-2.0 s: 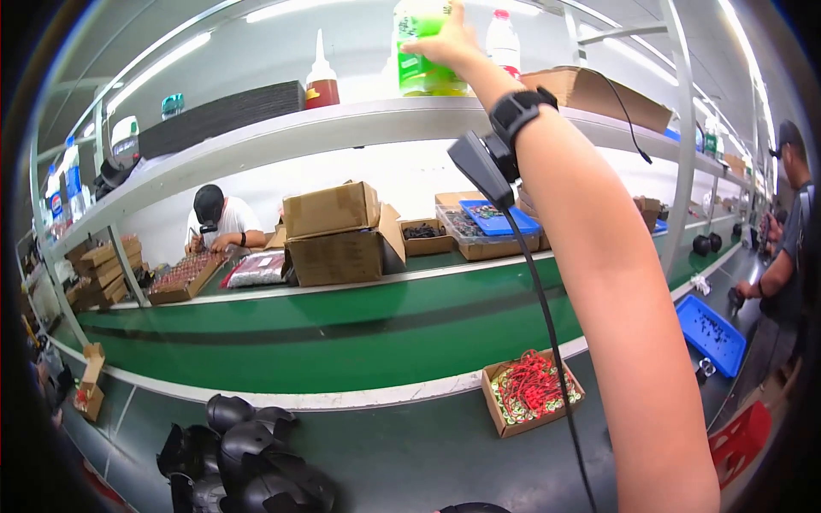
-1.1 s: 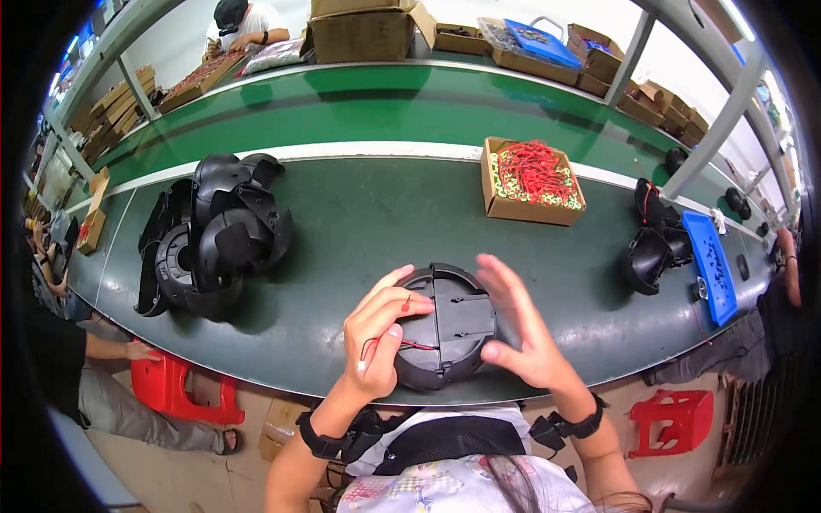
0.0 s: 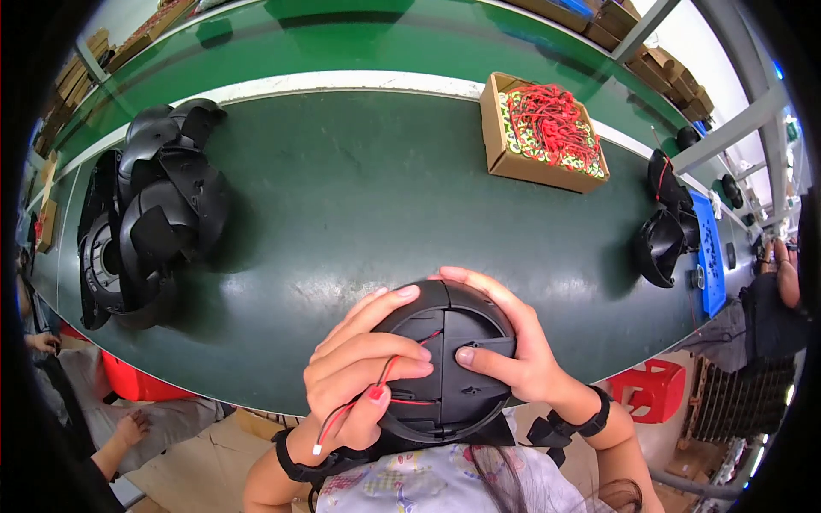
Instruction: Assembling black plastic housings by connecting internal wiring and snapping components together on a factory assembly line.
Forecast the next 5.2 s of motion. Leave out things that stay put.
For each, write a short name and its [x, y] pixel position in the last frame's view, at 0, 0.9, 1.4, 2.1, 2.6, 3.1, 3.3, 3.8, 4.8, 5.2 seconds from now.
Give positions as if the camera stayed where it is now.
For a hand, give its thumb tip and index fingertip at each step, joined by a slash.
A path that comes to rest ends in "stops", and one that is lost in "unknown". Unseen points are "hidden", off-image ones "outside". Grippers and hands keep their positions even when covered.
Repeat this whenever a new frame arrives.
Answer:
round black housing with red wires: [443, 360] [442, 361] [439, 376] [428, 334] [428, 336] [421, 337] [418, 339] [423, 344] [403, 358] [397, 352]
left hand: [385, 388]/[418, 365] [387, 372]/[425, 355] [378, 389]/[422, 379] [371, 354]/[398, 339] [370, 364]/[393, 352] [353, 355]/[384, 342] [350, 361]/[381, 351] [358, 365]/[382, 359] [400, 416]/[335, 298] [383, 396]/[331, 295]
right hand: [455, 354]/[446, 274] [479, 349]/[435, 271] [488, 351]/[425, 283] [501, 284]/[430, 245] [458, 305]/[428, 249] [459, 298]/[421, 247] [456, 300]/[420, 251] [467, 285]/[398, 248] [467, 328]/[409, 265] [485, 368]/[412, 263]

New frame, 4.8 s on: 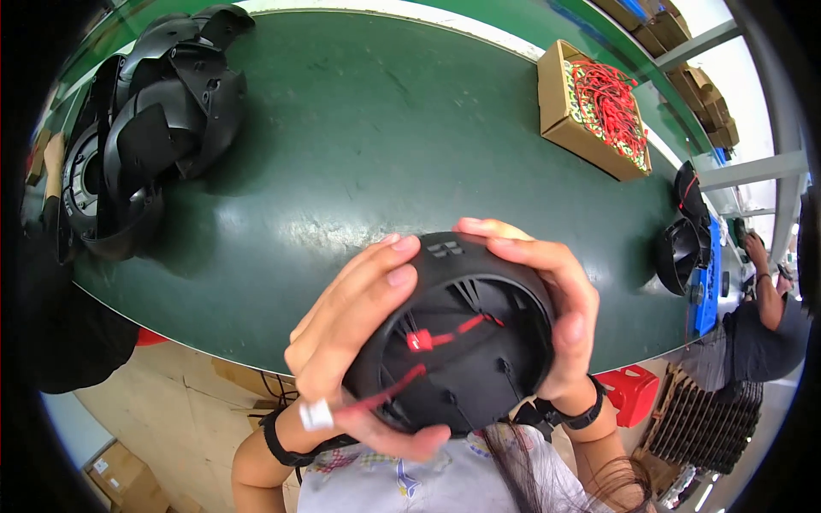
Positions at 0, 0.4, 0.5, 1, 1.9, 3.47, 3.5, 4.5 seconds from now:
round black housing with red wires: [452, 333] [446, 326] [431, 324] [454, 75] outside outside stops
black half shell with red wires: [689, 190] [689, 190] [689, 190] [689, 190] [689, 190] [521, 261] [496, 286] [504, 300]
left hand: [450, 402]/[401, 258] [430, 378]/[400, 253] [419, 371]/[391, 255] [183, 287]/[291, 160] [241, 293]/[239, 309] [493, 410]/[471, 240] [494, 404]/[468, 234] [521, 348]/[542, 251]
right hand: [559, 312]/[482, 229] [563, 357]/[484, 227] [542, 421]/[486, 219] [476, 158]/[488, 37] outside [548, 293]/[560, 253] [524, 307]/[535, 268] [505, 403]/[518, 395]

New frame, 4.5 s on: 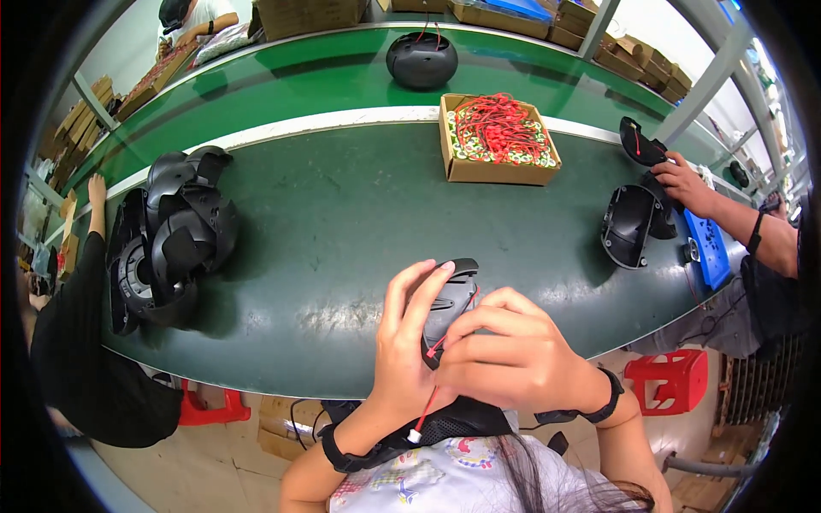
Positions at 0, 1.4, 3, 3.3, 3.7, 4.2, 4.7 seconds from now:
black half shell with red wires: [445, 312] [419, 333] [390, 320] [395, 330] [404, 337] [403, 343] [406, 336]
plain black half shell: [627, 227] [627, 227] [450, 319] [456, 327] [462, 334] stops
left hand: [471, 346]/[451, 267] [418, 352]/[444, 308] [395, 329]/[408, 294] [394, 343]/[419, 303] [398, 350]/[424, 304] [399, 350]/[420, 309] [412, 347]/[426, 307]
right hand: [451, 383]/[451, 372] [452, 300]/[440, 264] [459, 398]/[492, 336] [454, 351]/[466, 266] [449, 335]/[447, 258] [474, 312]/[436, 253] [444, 296]/[416, 256]

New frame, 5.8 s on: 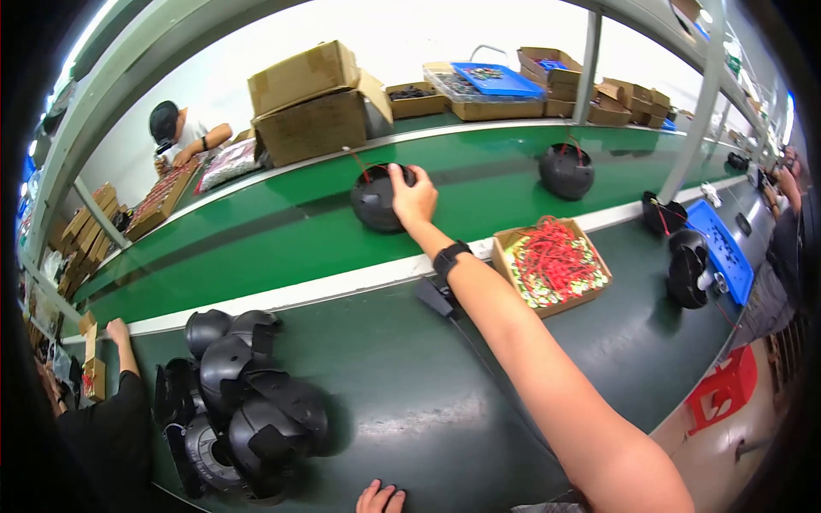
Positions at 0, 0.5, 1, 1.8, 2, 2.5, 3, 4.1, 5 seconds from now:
black half shell with red wires: [371, 199] [446, 165] stops
plain black half shell: [399, 196] [485, 171] stops
black half shell with red wires: [662, 214] [662, 214] [642, 208] [553, 402] [519, 444] [521, 444] [520, 434] [531, 439] [558, 431]
plain black half shell: [688, 277] [688, 277] [688, 277] [688, 277] [688, 277] [688, 277] [688, 277] [688, 277] [614, 414]
left hand: outside/[402, 493] outside/[387, 494] [394, 507]/[379, 492] [515, 476]/[486, 446] [562, 471]/[509, 410] [559, 465]/[538, 445] [550, 451]/[538, 433] [537, 456]/[543, 426] [568, 438]/[574, 415]
right hand: [392, 165]/[412, 165] [544, 85]/[539, 75] [656, 211]/[654, 209] [591, 395]/[583, 385] [562, 445]/[549, 436] [590, 444]/[584, 439] [569, 483]/[560, 479] [601, 360]/[599, 332] [611, 403]/[592, 355]

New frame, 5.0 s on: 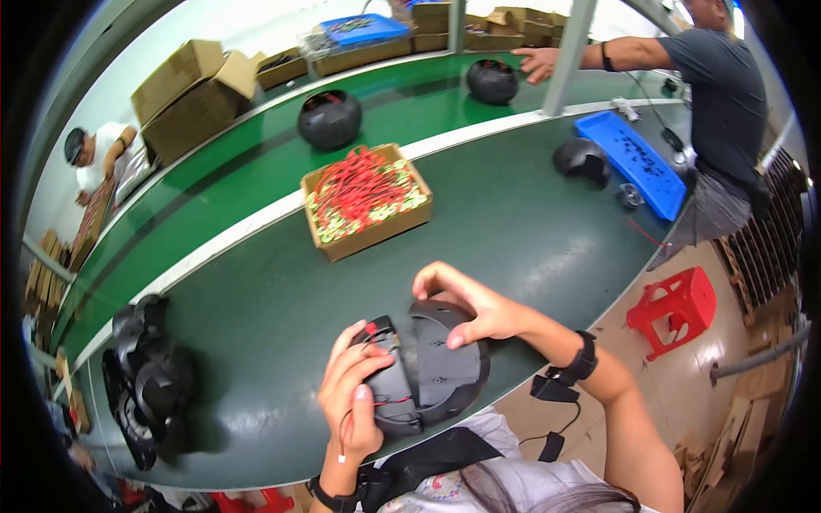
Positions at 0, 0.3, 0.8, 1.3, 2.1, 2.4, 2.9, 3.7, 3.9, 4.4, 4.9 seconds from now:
black half shell with red wires: [389, 377] [397, 383] [360, 380] [336, 356] [379, 367] [384, 362] [342, 391] [276, 307] [221, 188] [265, 151] [264, 148]
plain black half shell: [450, 359] [439, 365] [432, 386] [408, 369] [399, 409] [405, 406] [369, 424] [303, 332] [242, 200] [280, 150] [282, 147]
left hand: [365, 386]/[385, 359] [375, 387]/[394, 361] [375, 396]/[387, 368] [321, 381]/[321, 338] [306, 407]/[328, 349] [316, 427]/[327, 352] [290, 429]/[310, 367] [199, 395]/[213, 337] [194, 436]/[218, 389] [255, 473]/[254, 441] [236, 476]/[241, 442]
right hand: [442, 346]/[414, 289] [423, 354]/[393, 306] [412, 362]/[377, 314] [409, 350]/[396, 302] [413, 356]/[375, 326] [415, 348]/[377, 326] [388, 380]/[359, 342] [313, 363]/[299, 253] [209, 226]/[260, 152] [235, 175]/[276, 130] [230, 154]/[285, 104]

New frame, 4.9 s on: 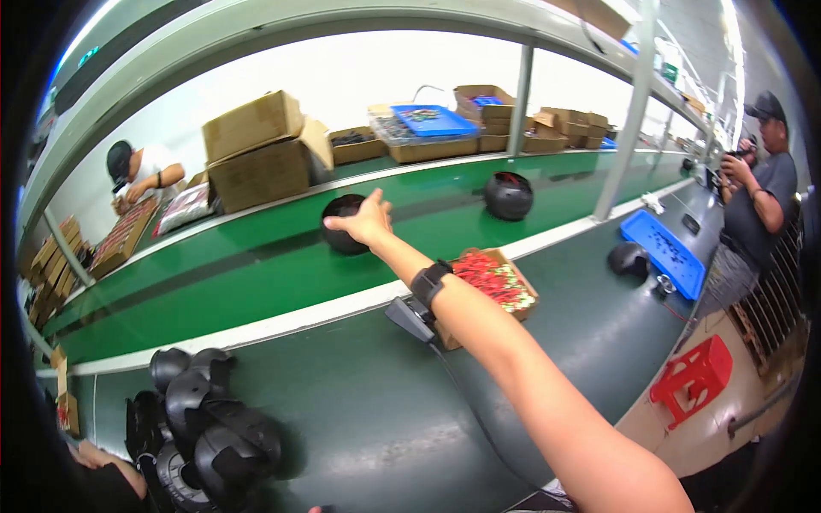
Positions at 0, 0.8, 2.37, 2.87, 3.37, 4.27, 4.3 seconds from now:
black half shell with red wires: [340, 222] [361, 209] stops
plain black half shell: [363, 226] [390, 211] stops
plain black half shell: [629, 262] [602, 314] [310, 441] stops
left hand: outside outside/[331, 506] outside unknown
right hand: [330, 223]/[387, 186] [609, 333]/[586, 293] [474, 371]/[465, 354] [467, 373]/[458, 359] [466, 368]/[456, 352] [443, 396]/[430, 388] [443, 396]/[430, 389]

